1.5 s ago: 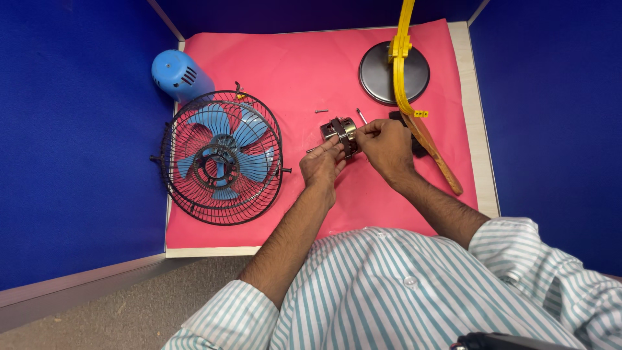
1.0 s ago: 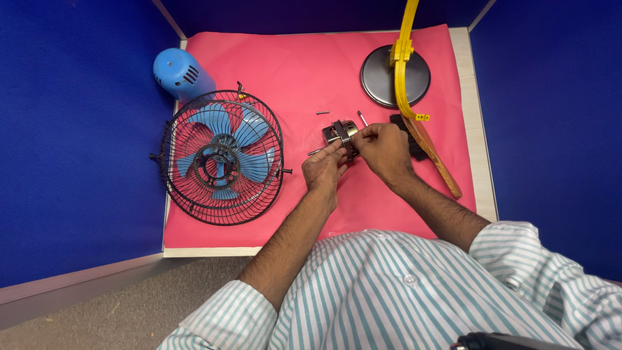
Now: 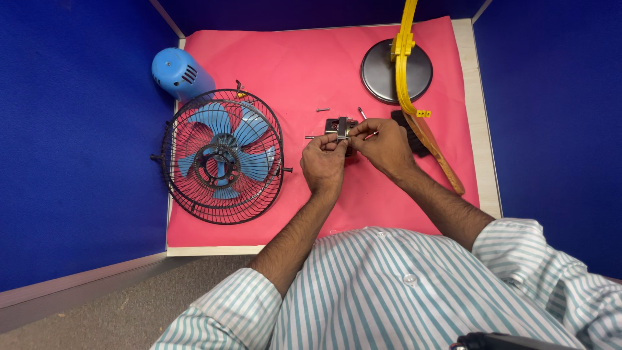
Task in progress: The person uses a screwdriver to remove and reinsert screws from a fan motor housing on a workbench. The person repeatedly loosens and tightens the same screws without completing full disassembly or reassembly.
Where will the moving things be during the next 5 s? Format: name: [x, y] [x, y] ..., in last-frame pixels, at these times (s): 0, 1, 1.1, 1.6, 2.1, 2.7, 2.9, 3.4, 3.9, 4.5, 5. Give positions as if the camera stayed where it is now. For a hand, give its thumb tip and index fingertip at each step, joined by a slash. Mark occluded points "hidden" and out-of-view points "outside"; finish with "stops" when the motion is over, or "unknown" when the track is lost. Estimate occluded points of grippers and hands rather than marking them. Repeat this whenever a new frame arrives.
metal fan motor: [342, 133] [342, 135] [342, 134] [343, 135] [343, 135] [342, 135] [342, 135] [341, 135] [342, 131] [345, 132] [355, 134]
left hand: [346, 141]/[338, 139] [346, 143]/[339, 139] [346, 142]/[339, 140] [346, 142]/[339, 140] [347, 142]/[339, 140] [348, 142]/[339, 141] [348, 142]/[339, 141] [348, 141]/[339, 141] [347, 140]/[341, 138] [341, 148]/[342, 141] [355, 141]/[352, 119]
right hand: [353, 140]/[355, 134] [357, 155]/[350, 132] [357, 156]/[351, 132] [359, 155]/[358, 126] [359, 154]/[355, 128] [359, 152]/[356, 131] [359, 153]/[353, 133] [358, 153]/[353, 132] [358, 150]/[354, 127] [353, 147]/[359, 122] [372, 135]/[366, 109]

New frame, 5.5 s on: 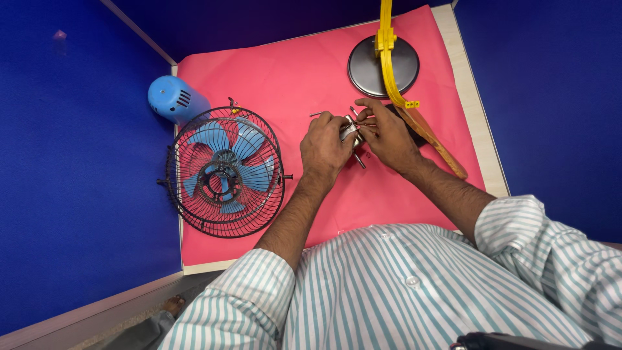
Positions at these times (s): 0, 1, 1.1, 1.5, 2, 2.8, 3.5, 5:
metal fan motor: [350, 134] [329, 140] [330, 142] stops
screwdriver with black and red handle: [359, 119] [372, 140] [379, 141] [367, 161] [369, 159] [364, 159] [362, 159] [367, 156]
left hand: [354, 136]/[346, 123] [321, 133]/[314, 129] stops
right hand: [362, 128]/[357, 103] [379, 154]/[382, 142] [386, 155]/[388, 143] [373, 177]/[374, 157] [372, 168]/[371, 151] [378, 158]/[372, 164] [363, 170]/[372, 163] [366, 168]/[371, 165]

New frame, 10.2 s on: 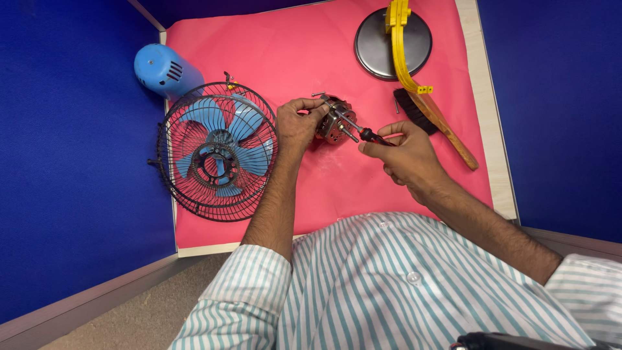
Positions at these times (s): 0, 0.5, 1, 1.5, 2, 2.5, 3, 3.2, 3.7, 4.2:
right hand: [366, 150]/[381, 137] [379, 136]/[372, 148] [376, 141]/[379, 133] [369, 145]/[374, 130] [372, 130]/[366, 143] [361, 144]/[361, 130] [370, 140]/[364, 146] [370, 140]/[368, 148] [366, 146]/[367, 130] [363, 138]/[360, 125]

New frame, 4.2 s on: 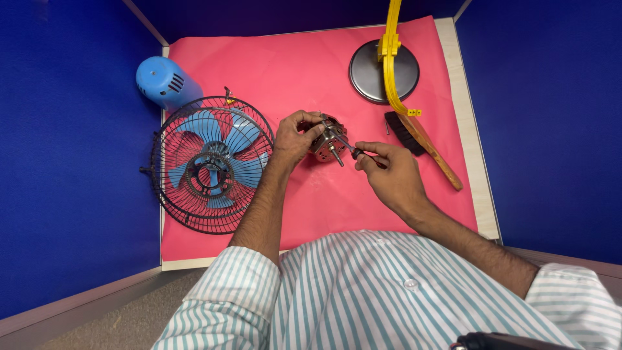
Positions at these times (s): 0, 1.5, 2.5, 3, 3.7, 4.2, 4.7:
left hand: [322, 129]/[321, 124] [325, 128]/[321, 123] [323, 130]/[321, 123] [324, 126]/[321, 121] [310, 122]/[309, 124] [307, 130]/[312, 132] [306, 150]/[312, 150]
right hand: [360, 155]/[356, 143] [363, 157]/[354, 152] [355, 163]/[349, 152] [361, 171]/[356, 157] [350, 150]/[352, 141] [356, 149]/[359, 138] [351, 155]/[359, 145]

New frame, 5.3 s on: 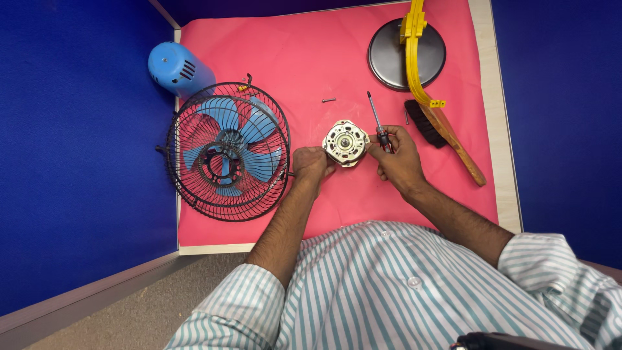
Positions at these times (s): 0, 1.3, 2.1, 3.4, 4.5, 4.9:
screwdriver with black and red handle: [382, 133] [366, 120] stops
long metal screw: [328, 100] [346, 87] [353, 129] [354, 129] [355, 121] [353, 120]
left hand: [325, 152]/[333, 152] [339, 91]/[337, 88] [348, 130]/[348, 126] [347, 131]/[349, 125] [350, 122]/[350, 116] [346, 120]/[346, 114]
right hand: [369, 146]/[379, 133] [388, 113]/[391, 106] [362, 126]/[359, 125] [365, 129]/[362, 137] [366, 122]/[363, 121] [366, 124]/[363, 115]

